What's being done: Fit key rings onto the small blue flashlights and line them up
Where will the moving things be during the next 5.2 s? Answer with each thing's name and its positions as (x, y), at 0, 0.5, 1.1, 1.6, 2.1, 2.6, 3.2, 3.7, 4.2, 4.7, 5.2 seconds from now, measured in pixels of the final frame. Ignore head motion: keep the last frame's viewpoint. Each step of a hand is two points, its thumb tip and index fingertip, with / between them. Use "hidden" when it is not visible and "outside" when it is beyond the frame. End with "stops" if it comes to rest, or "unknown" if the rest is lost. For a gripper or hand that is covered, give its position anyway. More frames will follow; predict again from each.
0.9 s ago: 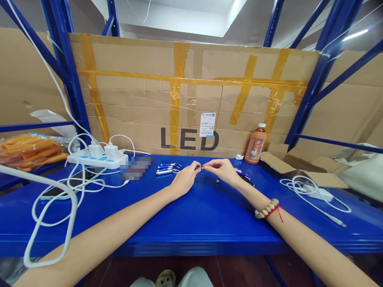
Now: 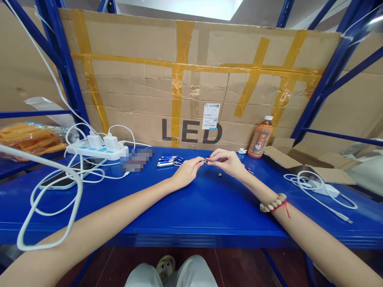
left hand: (203, 163)/(207, 165) (204, 168)/(204, 169) (203, 162)/(209, 161) (204, 166)/(207, 168) (203, 166)/(202, 169) (204, 163)/(205, 162) (204, 164)/(209, 164) (204, 164)/(204, 171) (204, 170)/(207, 173) (202, 168)/(208, 166) (203, 164)/(207, 163)
right hand: (208, 164)/(208, 162) (206, 167)/(211, 169) (204, 162)/(208, 164) (208, 167)/(209, 166) (206, 167)/(208, 168) (207, 162)/(207, 164) (203, 162)/(208, 167) (207, 165)/(207, 164) (207, 170)/(211, 171) (205, 167)/(209, 170) (213, 155)/(215, 158)

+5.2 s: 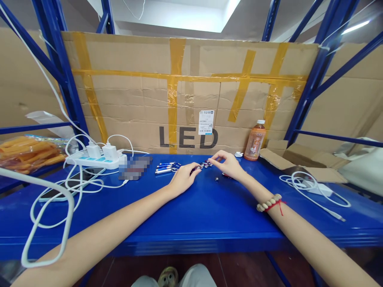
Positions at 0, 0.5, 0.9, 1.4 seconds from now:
small metal key ring fitting: (217, 179) (217, 179) (211, 175) (205, 166)
right hand: (209, 160)/(211, 163) (211, 171)/(211, 169) (211, 177)/(209, 174) (206, 167)/(207, 166)

